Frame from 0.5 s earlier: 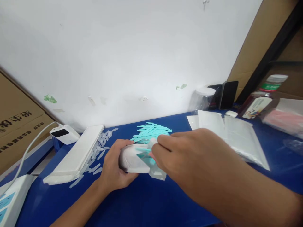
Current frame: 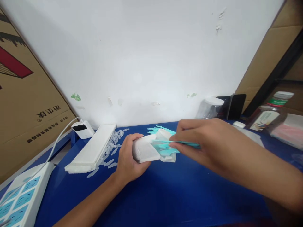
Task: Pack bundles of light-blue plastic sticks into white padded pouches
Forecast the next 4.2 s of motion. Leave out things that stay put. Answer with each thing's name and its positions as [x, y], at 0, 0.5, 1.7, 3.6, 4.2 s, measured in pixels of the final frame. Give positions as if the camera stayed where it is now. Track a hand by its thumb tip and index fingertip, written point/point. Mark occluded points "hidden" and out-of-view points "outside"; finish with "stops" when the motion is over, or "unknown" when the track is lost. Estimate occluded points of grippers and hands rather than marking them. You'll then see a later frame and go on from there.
white padded pouch: [148, 149] [147, 151] [133, 136] [196, 139] [190, 133]
bundle of light-blue sticks: [170, 148] [158, 147] hidden hidden hidden
left hand: [148, 155]/[141, 137] [148, 156]/[143, 138] [152, 155]/[131, 129] [131, 135]/[131, 137] [138, 141]/[137, 144]
right hand: [174, 144]/[176, 150] [160, 145]/[164, 153] [135, 150]/[139, 139] [192, 131]/[198, 133] [184, 132]/[186, 124]

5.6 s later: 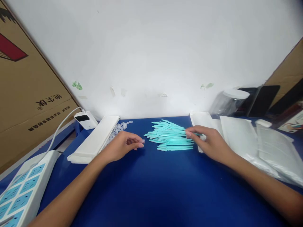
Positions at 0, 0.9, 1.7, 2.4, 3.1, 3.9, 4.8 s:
bundle of light-blue sticks: hidden [176, 141] [175, 141] [173, 147] [178, 142] [187, 137] [192, 136]
small clear plastic cap: [143, 141] [155, 145] [156, 146] [159, 148] hidden hidden hidden
left hand: [145, 144]/[145, 144] [155, 146]/[158, 147] [155, 144]/[158, 144] [159, 146]/[160, 146] [118, 135]/[118, 132] [131, 137]/[128, 139] [150, 143]/[148, 144]
right hand: [187, 133]/[184, 134] [184, 141]/[178, 139] [184, 140]/[179, 138] [179, 146]/[175, 145] [181, 149]/[186, 153] [186, 139]/[189, 142] [183, 142]/[186, 147]

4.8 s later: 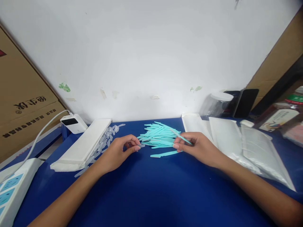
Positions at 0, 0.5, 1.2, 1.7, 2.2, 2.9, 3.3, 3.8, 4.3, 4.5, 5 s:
bundle of light-blue sticks: [182, 139] [182, 139] [180, 142] [170, 157] [170, 145] [175, 147] [181, 142] [181, 142] [181, 142] [180, 144] [174, 148]
small clear plastic cap: [142, 146] [145, 143] [150, 149] [157, 158] hidden hidden hidden hidden hidden hidden hidden
small clear plastic cap: hidden hidden hidden hidden hidden hidden [139, 151] [145, 147] [146, 148] [148, 150] [150, 150]
left hand: [141, 147]/[140, 148] [142, 145]/[142, 143] [148, 151]/[148, 150] [154, 160]/[154, 161] [131, 144]/[133, 140] [108, 163]/[101, 162] [143, 149]/[140, 150] [143, 145]/[140, 144] [145, 147]/[140, 146] [147, 148]/[142, 148] [150, 148]/[144, 149]
right hand: [173, 145]/[177, 150] [173, 146]/[175, 152] [172, 151]/[177, 156] [167, 162]/[177, 170] [173, 149]/[178, 158] [174, 154]/[179, 156] [175, 150]/[181, 152] [174, 153]/[181, 155] [175, 154]/[181, 156] [172, 155]/[179, 158] [165, 155]/[169, 158]

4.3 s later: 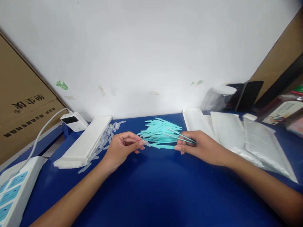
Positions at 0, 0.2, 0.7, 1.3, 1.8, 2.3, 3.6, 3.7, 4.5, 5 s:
bundle of light-blue sticks: [182, 137] [180, 139] [175, 143] [176, 132] [179, 131] [182, 132] [182, 136] [181, 137] [176, 134] [176, 136]
left hand: [145, 142]/[141, 142] [148, 144]/[143, 143] [151, 144]/[145, 145] [122, 135]/[120, 132] [113, 146]/[111, 143] [123, 146]/[118, 149] [144, 139]/[143, 142] [146, 140]/[144, 143] [130, 135]/[128, 130] [113, 141]/[113, 139]
right hand: [175, 149]/[182, 150] [173, 149]/[180, 152] [166, 150]/[170, 153] [176, 140]/[176, 137] [175, 136]/[183, 141] [177, 135]/[192, 142] [174, 141]/[183, 147] [173, 142]/[184, 149] [175, 141]/[177, 145] [177, 145]/[183, 147]

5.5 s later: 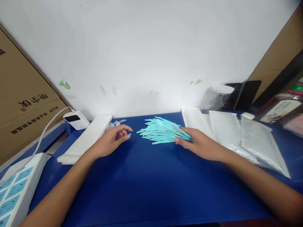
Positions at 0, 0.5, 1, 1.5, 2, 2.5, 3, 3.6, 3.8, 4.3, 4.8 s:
bundle of light-blue sticks: [179, 133] [182, 133] [181, 135] [182, 133] [182, 132] [179, 135] [174, 138] [165, 153] [172, 137] [186, 131] [184, 132]
small clear plastic cap: hidden [140, 137] [146, 141] [144, 139] [144, 136] [146, 138] [148, 142] hidden hidden hidden hidden
left hand: [132, 136]/[133, 133] [139, 132]/[137, 133] [143, 138]/[141, 139] [142, 136]/[140, 137] [141, 135]/[139, 136] [144, 137]/[140, 138] [146, 138]/[141, 141] [157, 155]/[155, 150] [122, 127]/[116, 125] [106, 133]/[91, 130] [104, 134]/[89, 130]
right hand: [174, 139]/[179, 142] [173, 141]/[181, 149] [172, 142]/[180, 150] [173, 141]/[182, 150] [173, 141]/[182, 149] [170, 145]/[180, 154] [167, 146]/[177, 156] [166, 161]/[167, 170] [169, 144]/[174, 153] [173, 133]/[188, 144] [171, 134]/[187, 145]

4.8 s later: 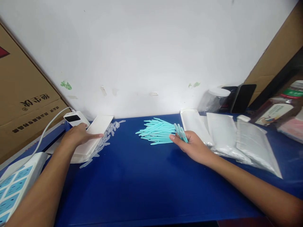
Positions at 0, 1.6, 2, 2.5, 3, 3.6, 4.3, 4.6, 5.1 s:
white padded pouch: [91, 137] [159, 151] [156, 169] [147, 154] [146, 155] [117, 126] [149, 171] stops
bundle of light-blue sticks: [181, 133] [184, 136] [182, 136] [180, 136] [176, 148] hidden hidden hidden hidden
left hand: [104, 134]/[88, 130] [145, 145]/[149, 123] [162, 197]/[164, 141] [152, 160]/[155, 136] [152, 161]/[157, 138] [129, 135]/[106, 120] [148, 180]/[153, 149] [108, 144]/[105, 144] [92, 153]/[87, 152]
right hand: [169, 135]/[184, 146] [183, 149]/[189, 148] unknown

